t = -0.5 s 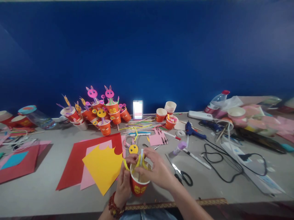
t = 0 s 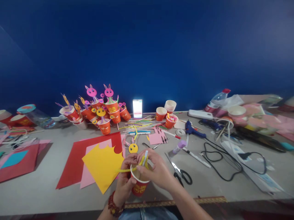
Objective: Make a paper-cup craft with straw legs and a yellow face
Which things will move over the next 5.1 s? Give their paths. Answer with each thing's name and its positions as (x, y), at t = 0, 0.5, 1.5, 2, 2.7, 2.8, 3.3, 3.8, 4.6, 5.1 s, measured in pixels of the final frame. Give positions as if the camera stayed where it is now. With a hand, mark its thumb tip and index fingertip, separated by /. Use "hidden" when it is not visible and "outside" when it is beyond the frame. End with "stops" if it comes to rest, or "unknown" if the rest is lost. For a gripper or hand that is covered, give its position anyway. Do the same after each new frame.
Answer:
red paper cup with yellow straws: (140, 180) (141, 180) (140, 178) (141, 182) (143, 185) (144, 186) (145, 179) (145, 180) (146, 180) (150, 181)
left hand: (134, 179)/(135, 164) (134, 177)/(139, 162) (129, 171)/(136, 161) (130, 173)/(136, 167) (133, 174)/(134, 171) (133, 175)/(134, 172) (132, 176)/(133, 171) (130, 175)/(131, 173) (132, 173)/(132, 173) (135, 175)/(136, 174)
right hand: (140, 167)/(139, 164) (140, 166)/(137, 162) (138, 166)/(139, 163) (139, 167)/(138, 164) (139, 166)/(139, 164) (139, 164)/(138, 162) (157, 152)/(152, 149) (168, 159)/(164, 162) (191, 130)/(192, 126) (193, 127)/(193, 124)

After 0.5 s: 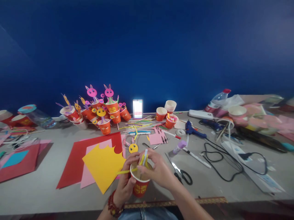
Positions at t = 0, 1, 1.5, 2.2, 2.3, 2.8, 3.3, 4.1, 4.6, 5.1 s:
red paper cup with yellow straws: (141, 180) (140, 178) (141, 181) (143, 185) (144, 186) (145, 179) (145, 180) (145, 180) (149, 181) (149, 172)
blue hot glue gun: (193, 130) (193, 130) (193, 130) (193, 130) (193, 130) (193, 130) (193, 130) (194, 129) (196, 126) (209, 141)
left hand: (134, 177)/(138, 162) (129, 171)/(136, 161) (130, 173)/(136, 167) (133, 174)/(134, 171) (132, 175)/(134, 172) (132, 176)/(133, 171) (130, 175)/(131, 172) (132, 173)/(132, 173) (135, 175)/(136, 174) (142, 176)/(141, 173)
right hand: (140, 166)/(137, 161) (138, 165)/(139, 163) (139, 167)/(138, 164) (139, 166)/(138, 164) (139, 164)/(138, 162) (157, 152)/(152, 149) (168, 159)/(164, 162) (191, 130)/(192, 127) (193, 127)/(193, 124) (198, 144)/(192, 144)

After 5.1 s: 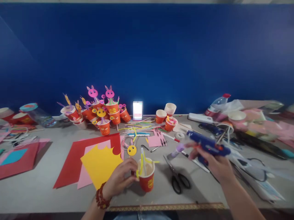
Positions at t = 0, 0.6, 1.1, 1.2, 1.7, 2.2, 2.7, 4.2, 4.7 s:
red paper cup with yellow straws: (147, 175) (145, 161) (145, 161) (146, 161) (146, 163) (145, 163) stops
blue hot glue gun: (207, 145) (168, 189) (165, 187) (165, 187) (167, 188) (168, 189) (177, 183) (200, 137) (195, 136)
left hand: (139, 178)/(138, 175) (137, 173)/(140, 170) (139, 173)/(142, 170) (139, 173)/(142, 170) (140, 174)/(143, 172) (138, 175)/(141, 172) (138, 174)/(141, 173) (135, 175)/(136, 174) (136, 176)/(135, 174)
right hand: (196, 148)/(190, 148) (164, 194)/(164, 198) (165, 193)/(169, 197) (166, 193)/(170, 198) (167, 193)/(174, 199) (166, 194)/(172, 201) (170, 185)/(168, 193) (199, 139)/(199, 136) (199, 136)/(200, 131)

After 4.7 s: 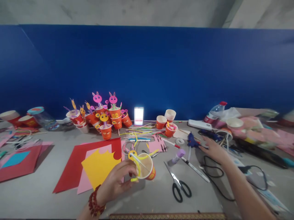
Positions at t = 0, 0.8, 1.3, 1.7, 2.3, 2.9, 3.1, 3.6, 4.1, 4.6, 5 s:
red paper cup with yellow straws: (146, 167) (147, 170) (141, 167) (140, 166) (140, 162) (139, 160) (139, 160) (141, 158) (139, 159) stops
left hand: (138, 180)/(137, 177) (135, 176)/(133, 174) (130, 166)/(130, 163) (129, 161)/(131, 159) (131, 153)/(132, 149) (130, 152)/(129, 153) (130, 152)/(130, 153) (138, 164)/(132, 149) (141, 163)/(132, 149) (137, 162)/(129, 149) (139, 165)/(131, 149)
right hand: (200, 142)/(200, 138) (156, 173)/(149, 161) (148, 170)/(141, 152) (146, 171)/(142, 153) (142, 170)/(144, 153) (139, 167)/(143, 153) (138, 167)/(142, 153) (141, 165)/(146, 152) (140, 168)/(144, 153) (147, 173)/(141, 169) (147, 171)/(144, 167)

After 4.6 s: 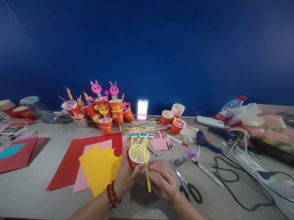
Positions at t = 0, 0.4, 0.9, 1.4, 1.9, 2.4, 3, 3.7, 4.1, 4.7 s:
red paper cup with yellow straws: (138, 157) (140, 159) (140, 162) (139, 162) (139, 163) (142, 165) (141, 162) stops
left hand: (140, 162)/(131, 146) (143, 166)/(133, 147) (142, 171)/(131, 149) (146, 174)/(131, 148) (145, 172)/(132, 150) (144, 172)/(135, 151) (145, 170)/(136, 149) (145, 168)/(134, 147) (145, 169)/(134, 147) (146, 171)/(134, 148)
right hand: (152, 176)/(146, 173) (152, 174)/(149, 171) (151, 169)/(150, 165) (150, 172)/(149, 169) (156, 174)/(152, 165) (147, 151)/(152, 159) (143, 154)/(147, 163) (145, 163)/(148, 168) stops

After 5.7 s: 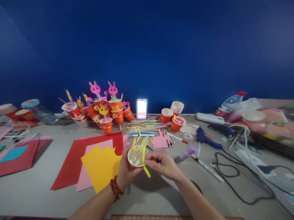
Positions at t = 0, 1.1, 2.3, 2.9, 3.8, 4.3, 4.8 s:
right hand: (144, 161)/(145, 167) (147, 152)/(147, 154) (149, 151)/(148, 149) (172, 160)/(167, 162) (206, 142)/(205, 137) unknown

